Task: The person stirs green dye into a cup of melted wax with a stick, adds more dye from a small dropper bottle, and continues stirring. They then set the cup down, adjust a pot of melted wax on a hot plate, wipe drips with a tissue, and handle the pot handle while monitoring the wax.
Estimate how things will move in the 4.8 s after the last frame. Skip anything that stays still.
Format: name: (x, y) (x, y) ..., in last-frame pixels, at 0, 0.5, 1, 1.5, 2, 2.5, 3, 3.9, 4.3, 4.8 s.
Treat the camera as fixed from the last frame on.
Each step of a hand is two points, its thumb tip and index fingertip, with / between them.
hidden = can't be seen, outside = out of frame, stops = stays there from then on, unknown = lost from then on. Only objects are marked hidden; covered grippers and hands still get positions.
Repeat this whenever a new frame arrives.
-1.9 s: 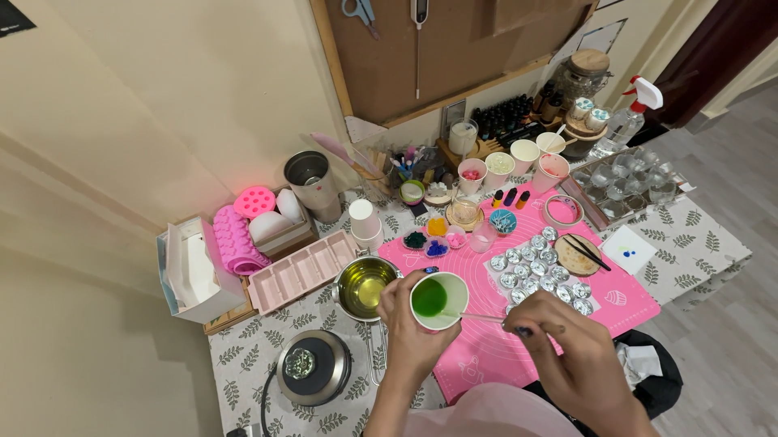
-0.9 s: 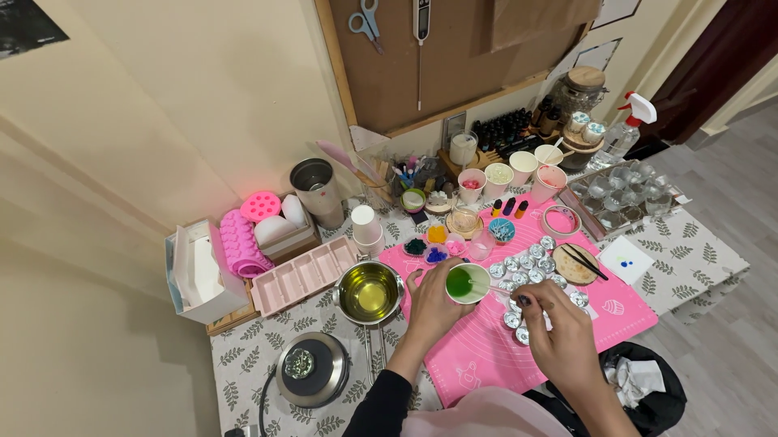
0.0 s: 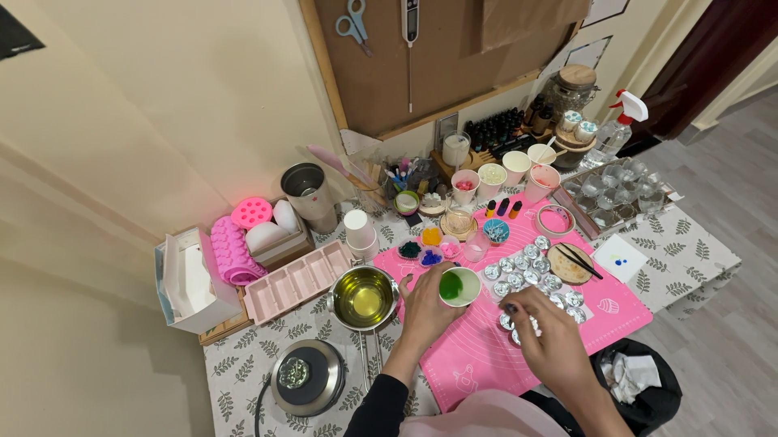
paper cup of green wax: (458, 288) (478, 293) (529, 276) (554, 250) (557, 237) (564, 225) (565, 234) (548, 238) stops
thin clear stirring stick: (494, 297) (517, 304) (572, 276) (595, 238) (617, 238) (664, 219) (639, 293) (642, 286) (661, 285) (655, 291)
left hand: (467, 313)/(452, 267) (485, 316)/(470, 270) (539, 303)/(514, 256) (566, 272)/(533, 235) (567, 259)/(537, 223) (576, 244)/(544, 212) (574, 255)/(547, 220) (558, 258)/(528, 224) stops
right hand: (515, 307)/(508, 303) (542, 312)/(536, 310) (593, 281)/(583, 281) (597, 241)/(589, 242) (637, 253)/(625, 249) (732, 217)/(708, 225) (680, 298)/(671, 298) (682, 295)/(676, 294) (685, 297)/(677, 294) (671, 304)/(664, 299)

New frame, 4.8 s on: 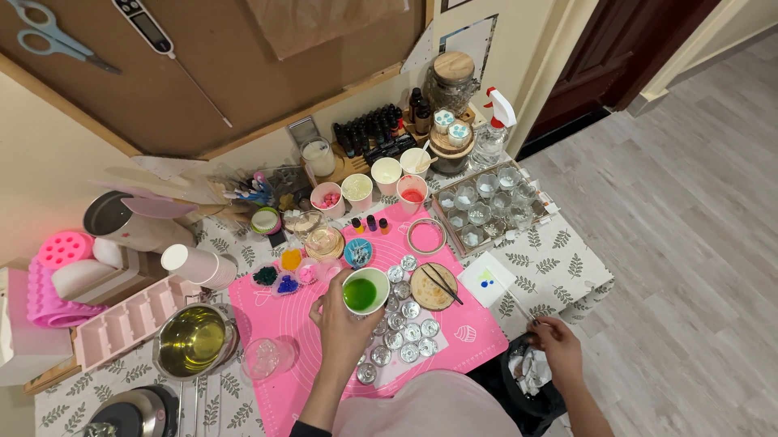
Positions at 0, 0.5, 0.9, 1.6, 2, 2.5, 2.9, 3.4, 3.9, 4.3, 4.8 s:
paper cup of green wax: (365, 291) (361, 294) (341, 308) (335, 340) (317, 323) (302, 303) (308, 299) stops
thin clear stirring stick: (524, 313) (534, 303) (506, 278) hidden hidden hidden hidden (528, 292) stops
steel melting pot with long handle: (196, 341) (196, 341) (196, 341) (196, 341) (196, 341) (196, 341) (189, 336) (202, 332) (213, 328) (211, 335) (201, 350)
left hand: (384, 308)/(351, 272) (377, 313)/(343, 275) (358, 325)/(316, 294) (347, 354)/(299, 333) (283, 370)/(224, 335) (161, 425)/(129, 409) (147, 436)/(123, 424) (182, 423)/(160, 411) (208, 393)/(216, 398) (205, 396)/(206, 411) (190, 426)/outside
right hand: (540, 326)/(537, 319) (543, 313)/(544, 309) (503, 292)/(511, 281) (332, 361)/(329, 331) (300, 352)/(306, 321) (279, 329)/(295, 300) (285, 325)/(304, 296) (299, 339)/(315, 305) (319, 374)/(328, 356) (308, 375)/(309, 363) (313, 379)/(314, 370)

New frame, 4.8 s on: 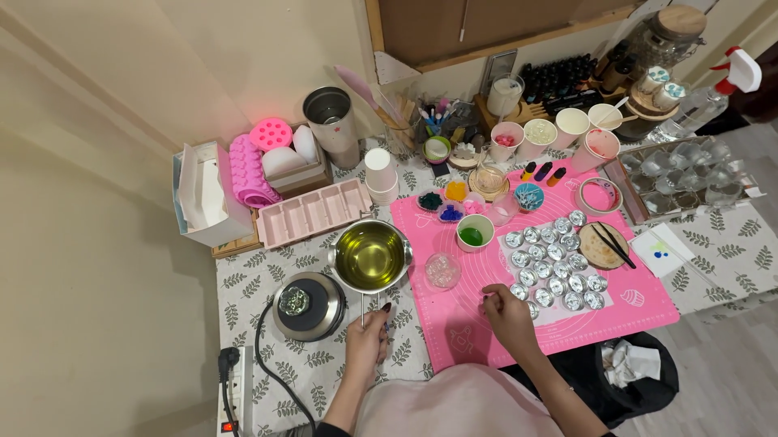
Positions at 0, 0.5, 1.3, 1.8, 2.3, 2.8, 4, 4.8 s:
steel melting pot with long handle: (370, 256) (382, 255) (392, 252) (399, 251) stops
right hand: (488, 299)/(485, 293) (494, 310)/(491, 304) (498, 320)/(497, 315) (500, 322)/(499, 319) (500, 323)/(498, 321) stops

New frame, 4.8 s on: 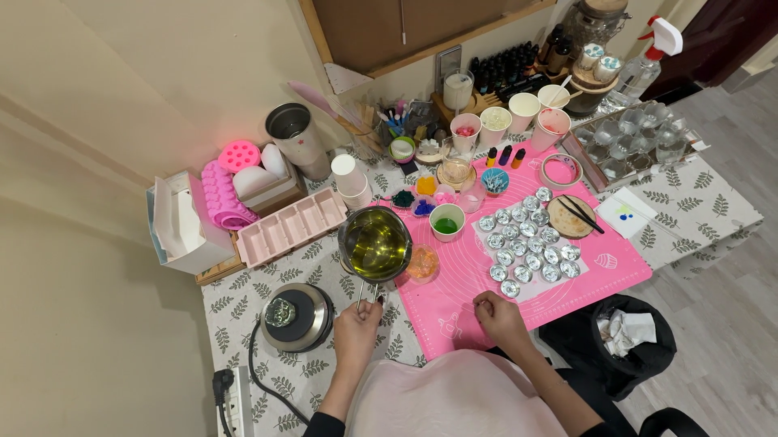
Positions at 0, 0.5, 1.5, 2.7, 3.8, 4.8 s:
left hand: (377, 305)/(375, 320) (379, 305)/(378, 319) (380, 305)/(378, 321) (381, 307)/(381, 321) (399, 301)/(404, 316) (403, 307)/(410, 319)
right hand: (479, 307)/(477, 304) (478, 307)/(476, 305) (477, 307)/(476, 305) (502, 295)/(498, 293) (651, 242)/(661, 237) (596, 236)/(605, 233)

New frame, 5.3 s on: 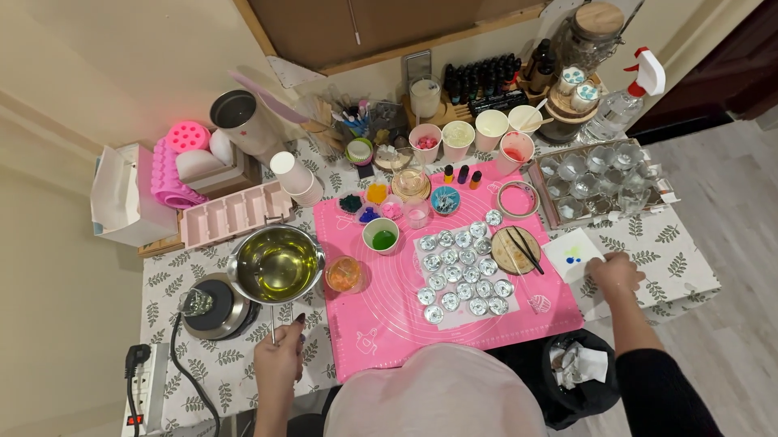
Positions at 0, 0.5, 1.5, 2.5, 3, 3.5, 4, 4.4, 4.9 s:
steel melting pot with long handle: (276, 263) (280, 269) (254, 268) (243, 254) (234, 241) (280, 248) (287, 251) stops
white tissue with dye spots: (573, 255) (549, 245) (297, 281) (298, 266) (314, 288) (391, 264) (398, 259) (397, 276) (375, 308)
left hand: (298, 323)/(299, 341) (298, 329)/(303, 346) (258, 338)/(260, 359) (250, 322)/(255, 333) (243, 309)/(248, 318) (285, 297)/(286, 311) (292, 308)/(289, 308) (279, 325)/(283, 311) (352, 318)/(365, 308)
right hand: (593, 264)/(607, 258) (572, 250)/(565, 248) (296, 260)/(294, 260) (311, 261)/(312, 258) (324, 275)/(327, 269) (414, 266)/(408, 250) (417, 258)/(410, 243) (413, 267)/(404, 259) (416, 281)/(401, 282)

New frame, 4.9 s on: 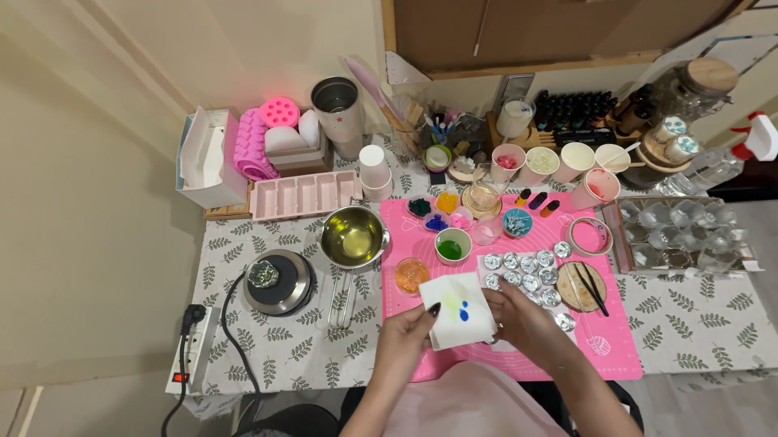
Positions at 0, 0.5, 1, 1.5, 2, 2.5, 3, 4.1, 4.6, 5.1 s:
white tissue with dye spots: (457, 310) (473, 326) (471, 301) (476, 275) (490, 313) (607, 361) (714, 421) hidden hidden hidden
left hand: (433, 314)/(443, 307) (441, 325)/(454, 306) (468, 294)/(470, 288) (461, 282)/(464, 277) (477, 299)/(485, 310) (596, 339)/(593, 347) (690, 337)/(679, 298) (439, 307)/(433, 286) (385, 298)/(380, 275) (387, 292)/(393, 276)
right hand: (499, 291)/(478, 290) (497, 309)/(481, 302) (506, 291)/(486, 275) (484, 284)/(476, 268) (504, 313)/(495, 307) (616, 359)/(607, 353) (724, 433)/(720, 423) (655, 356)/(656, 336) (560, 322)/(570, 296) (533, 320)/(526, 303)

